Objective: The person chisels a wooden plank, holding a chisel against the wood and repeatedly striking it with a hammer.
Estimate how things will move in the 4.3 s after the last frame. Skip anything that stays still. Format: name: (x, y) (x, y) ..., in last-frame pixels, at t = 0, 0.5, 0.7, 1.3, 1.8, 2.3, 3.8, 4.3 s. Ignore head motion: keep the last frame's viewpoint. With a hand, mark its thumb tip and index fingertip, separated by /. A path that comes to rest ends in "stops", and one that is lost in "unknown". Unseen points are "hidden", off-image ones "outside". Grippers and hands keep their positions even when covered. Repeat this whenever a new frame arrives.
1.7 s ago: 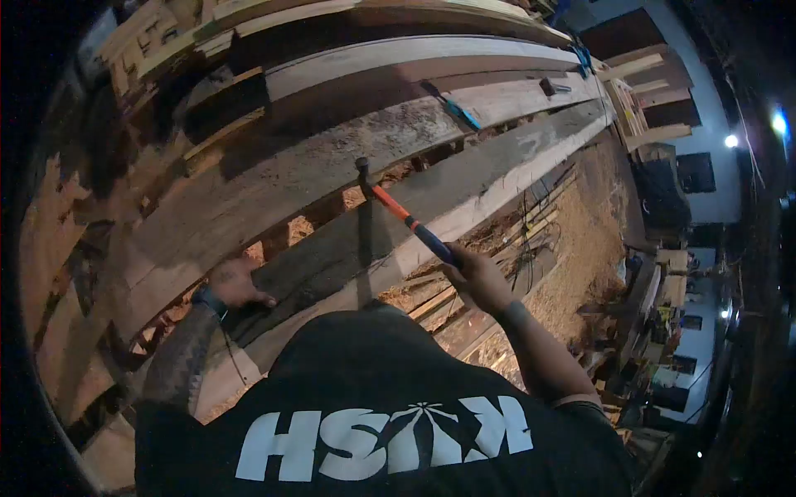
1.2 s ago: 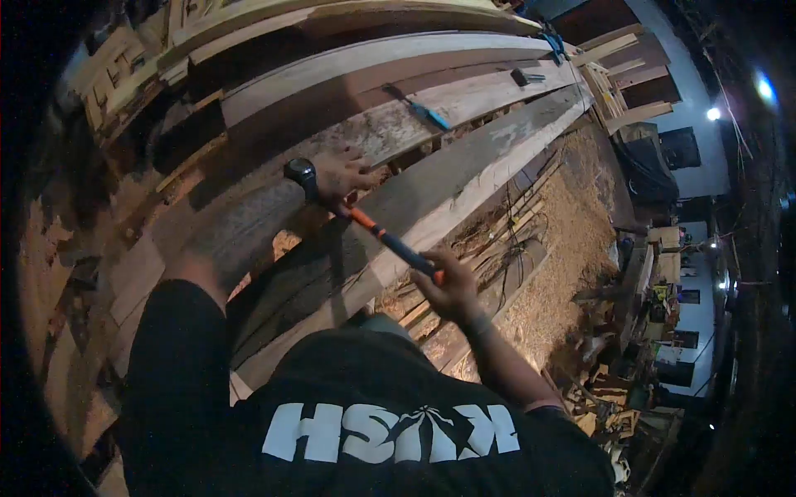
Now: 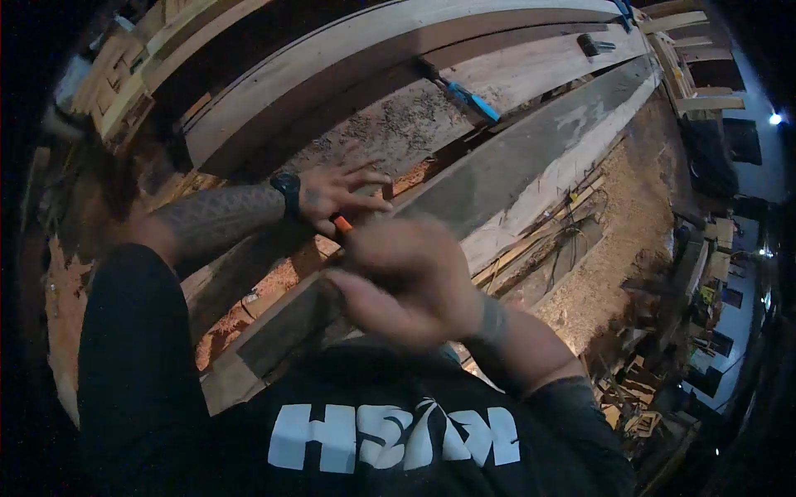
claw hammer with orange and dark blue handle: (345, 227) (342, 288) (342, 310) (356, 345) (396, 294) (408, 279) (507, 345) (494, 329)
left hand: (342, 232)/(382, 205) (366, 216)/(385, 187) (312, 238)/(302, 201) (232, 385)/(218, 372) (240, 392)/(215, 373) (241, 389)/(223, 371) (241, 384)/(228, 373) (257, 311)/(245, 303)
right hand: (342, 280)/(368, 289) (312, 236)/(330, 245) (333, 279)/(350, 276) (358, 318)/(379, 306) (456, 319)/(461, 308) (408, 341)/(417, 332) (476, 373)/(483, 380) (475, 365)/(482, 370)

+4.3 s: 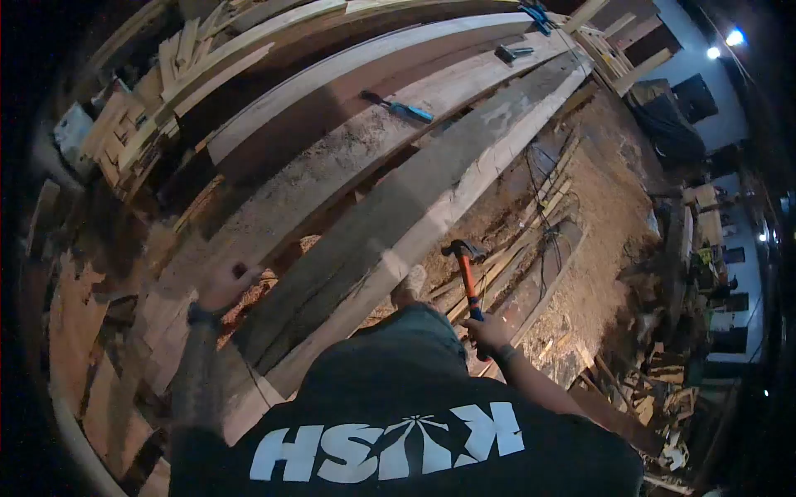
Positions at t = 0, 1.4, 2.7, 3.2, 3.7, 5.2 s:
claw hammer with orange and dark blue handle: (470, 286) (551, 304) (482, 301) (472, 294) (466, 292) (520, 321)
chisel with blue and black handle: (398, 107) (431, 240) (431, 228) (437, 230) (436, 227) (431, 194)
left hand: (255, 273)/(244, 275) (461, 262)/(469, 254) (456, 231)/(444, 224) (457, 237)/(447, 226) (451, 237)/(443, 229) (449, 211)/(442, 203)
right hand: (462, 325)/(471, 331) (510, 321)/(515, 321) (457, 318)/(464, 324) (455, 309)/(461, 312) (445, 306)/(455, 310) (501, 336)/(510, 343)

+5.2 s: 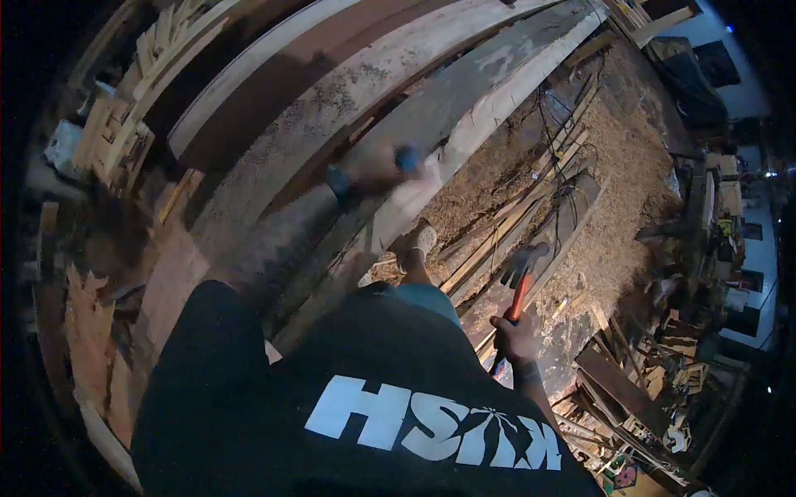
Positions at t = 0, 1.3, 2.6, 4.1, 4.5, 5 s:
claw hammer with orange and dark blue handle: (516, 302) (541, 344) (481, 355) (485, 329) (486, 326) (508, 285)
chisel with blue and black handle: (400, 160) (385, 220) (391, 226) (431, 133) (433, 142) (448, 158)
left hand: (423, 179)/(416, 169) (403, 239)/(392, 228) (445, 266)/(438, 258) (447, 166)/(438, 149) (444, 173)/(438, 157) (461, 187)/(465, 162)
right hand: (494, 319)/(504, 327) (478, 328)/(483, 335) (473, 375)/(480, 382) (486, 351)/(494, 348) (486, 348)/(495, 345) (496, 306)/(508, 311)

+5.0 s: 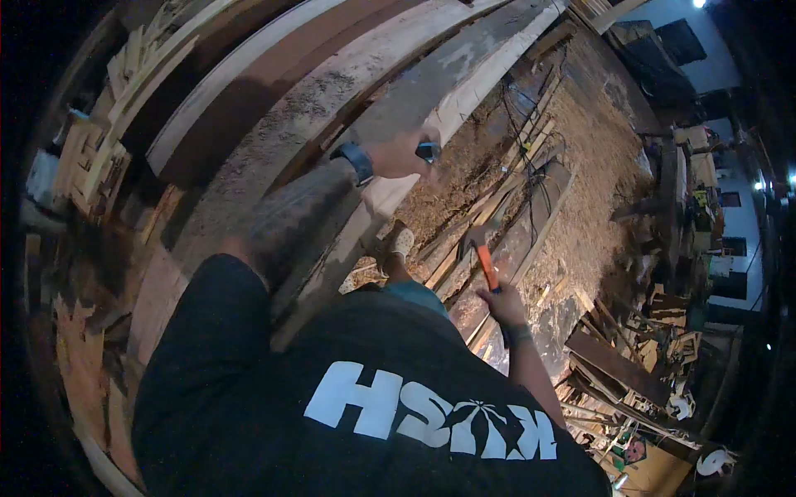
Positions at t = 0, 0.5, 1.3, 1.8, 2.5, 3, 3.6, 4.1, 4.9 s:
claw hammer with orange and dark blue handle: (489, 271) (497, 245) (499, 260) (455, 245) (494, 255) (513, 276) (623, 301) (555, 279) (488, 321)
chisel with blue and black handle: (418, 153) (397, 125) (413, 185) (410, 179) (408, 180) (412, 184) (409, 181) stops
left hand: (433, 178)/(435, 155) (413, 146)/(413, 134) (434, 207)/(430, 188) (429, 192)/(432, 174) (431, 197)/(430, 177) (428, 191)/(424, 179) (417, 198)/(421, 177) (422, 189)/(422, 172) (450, 207)/(440, 196)
right hand: (480, 292)/(491, 296) (481, 270)/(491, 271) (476, 279)/(485, 281) (438, 261)/(449, 269) (466, 263)/(473, 272) (490, 269)/(491, 274) (609, 283)/(599, 293) (540, 278)/(539, 277) (474, 344)/(476, 339)

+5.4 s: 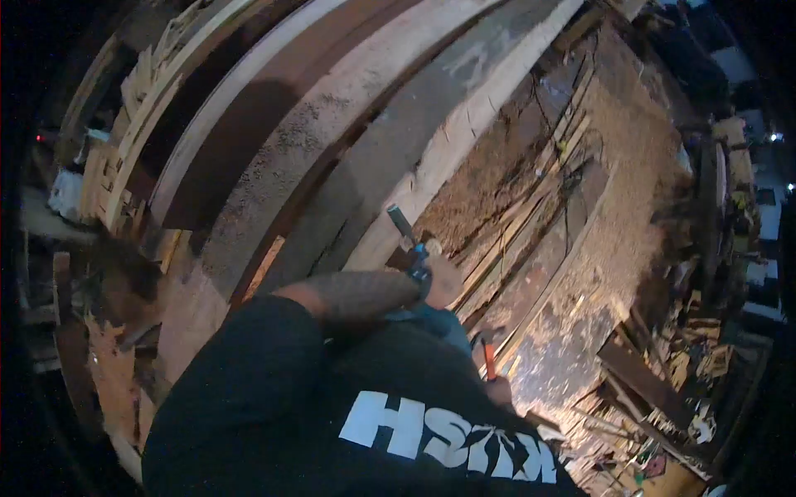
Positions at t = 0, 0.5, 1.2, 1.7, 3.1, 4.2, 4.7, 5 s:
claw hammer with orange and dark blue handle: (490, 363) (505, 346) (495, 348) (519, 333) (604, 349) (570, 320) (479, 309) (504, 344)
chisel with blue and black handle: (415, 246) (407, 212) (405, 216) (425, 218) (407, 216) (405, 208) (407, 206) (413, 219)
left hand: (462, 284)/(455, 279) (463, 252)/(457, 241) (455, 256)/(449, 240) (443, 238)/(449, 216) (429, 234)/(426, 213) (426, 226)/(424, 204) (431, 218)/(426, 206) (452, 262)/(440, 236)
right hand: (481, 381)/(487, 386) (497, 368)/(505, 370) (491, 370)/(499, 369) (489, 323)/(492, 329) (574, 329)/(566, 337) (549, 324)/(550, 320) (457, 308)/(461, 312) (490, 366)/(492, 367)

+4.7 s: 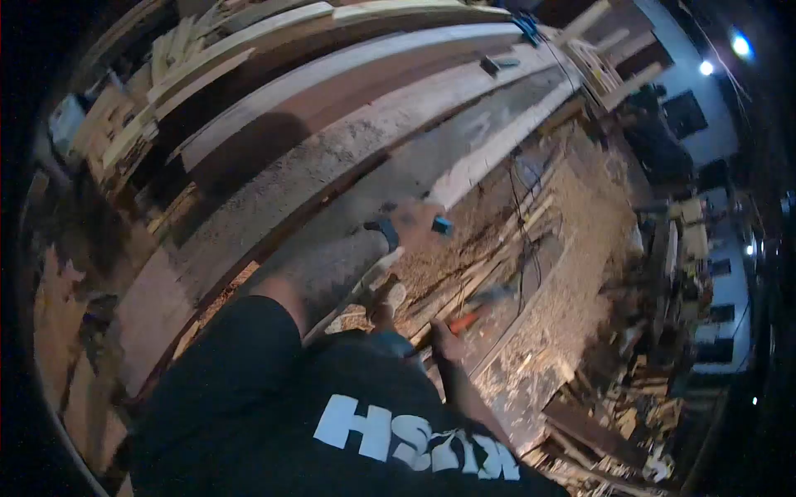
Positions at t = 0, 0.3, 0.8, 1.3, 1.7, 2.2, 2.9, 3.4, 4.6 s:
claw hammer with orange and dark blue handle: (459, 326) (472, 368) (445, 387) (462, 386) (464, 358) (468, 365) (466, 277) (458, 272) (463, 280)
chisel with blue and black handle: (425, 220) (443, 221) (420, 226) (426, 226) (440, 237) (443, 221) (446, 215) (444, 211) (433, 210)
left hand: (444, 231)/(439, 223) (469, 255)/(459, 238) (466, 266)/(455, 259) (451, 283)/(455, 270) (449, 259)/(457, 245) (451, 242)/(457, 223) (454, 232)/(459, 218) (455, 224)/(456, 214) (449, 221)/(448, 207)
right hand: (440, 323)/(442, 327) (459, 387)/(460, 389) (444, 398)/(449, 401) (455, 402)/(457, 406) (460, 376)/(465, 378) (465, 383)/(471, 381) (450, 288)/(455, 302) (456, 291)/(456, 296) (457, 296)/(457, 301)

